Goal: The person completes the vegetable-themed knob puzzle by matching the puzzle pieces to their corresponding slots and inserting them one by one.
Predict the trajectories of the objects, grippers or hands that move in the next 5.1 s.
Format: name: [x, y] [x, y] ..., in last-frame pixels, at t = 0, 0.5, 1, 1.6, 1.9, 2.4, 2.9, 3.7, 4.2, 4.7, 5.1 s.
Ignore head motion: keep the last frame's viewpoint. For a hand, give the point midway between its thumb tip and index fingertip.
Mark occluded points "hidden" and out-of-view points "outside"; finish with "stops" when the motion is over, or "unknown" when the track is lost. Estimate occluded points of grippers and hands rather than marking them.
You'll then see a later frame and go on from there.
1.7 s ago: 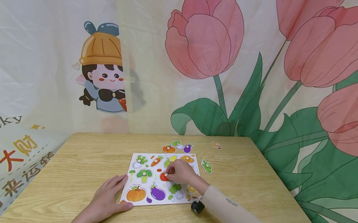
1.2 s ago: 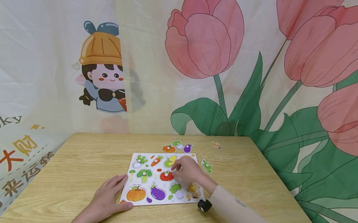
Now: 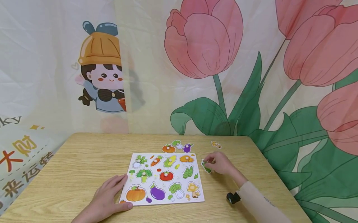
green pea pod puzzle piece: [206, 166] [206, 166] [206, 166] [202, 167] [198, 169] [192, 171] [188, 172] stops
right hand: [195, 162] [197, 163] [197, 164] [194, 165] [190, 166] [184, 169] [182, 170] stops

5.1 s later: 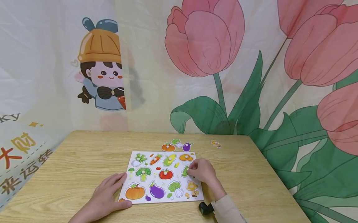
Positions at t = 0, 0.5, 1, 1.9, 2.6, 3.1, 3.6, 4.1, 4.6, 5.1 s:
orange pumpkin puzzle piece: [168, 147] [168, 147] [168, 147] [168, 147] [168, 147] [167, 147] [166, 146] [165, 150] [158, 164] [150, 181]
right hand: [179, 168] [179, 169] [179, 169] [174, 154] [160, 145] [158, 146] [158, 144] [156, 148] [150, 164] [142, 179]

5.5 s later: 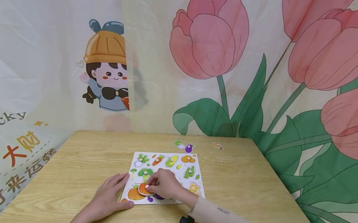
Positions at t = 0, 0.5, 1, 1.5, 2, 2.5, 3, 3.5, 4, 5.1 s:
orange pumpkin puzzle piece: [147, 189] [143, 191] [140, 192] stops
right hand: [139, 186] [135, 188] [132, 189] [129, 189] [128, 190] [128, 191] [128, 190] [130, 189] [150, 169] [179, 145]

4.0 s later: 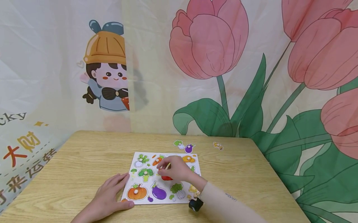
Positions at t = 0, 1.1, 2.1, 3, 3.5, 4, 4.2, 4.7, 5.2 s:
purple eggplant puzzle piece: [189, 149] [189, 148] [190, 148] [179, 161] [169, 177] [163, 187] [160, 190] [158, 192] [158, 193]
right hand: [150, 169] [179, 145] [180, 145] [168, 157] [159, 173] [152, 183] [150, 185] [147, 188] [147, 189]

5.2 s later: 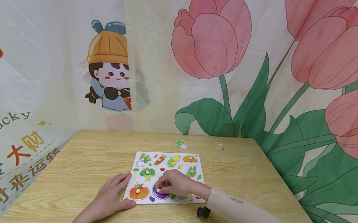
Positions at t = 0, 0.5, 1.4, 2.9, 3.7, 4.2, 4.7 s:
right hand: [149, 188] [149, 189] [149, 189] [169, 155] [172, 145] stops

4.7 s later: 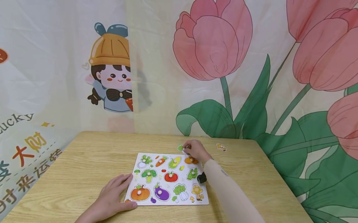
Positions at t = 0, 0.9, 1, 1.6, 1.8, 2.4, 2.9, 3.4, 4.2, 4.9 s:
green and white cabbage puzzle piece: [184, 149] [182, 163] [181, 168] [183, 179] [183, 181] [182, 187] [182, 191] stops
right hand: [174, 148] [173, 162] [173, 167] [174, 177] [175, 179] [173, 185] [172, 189] stops

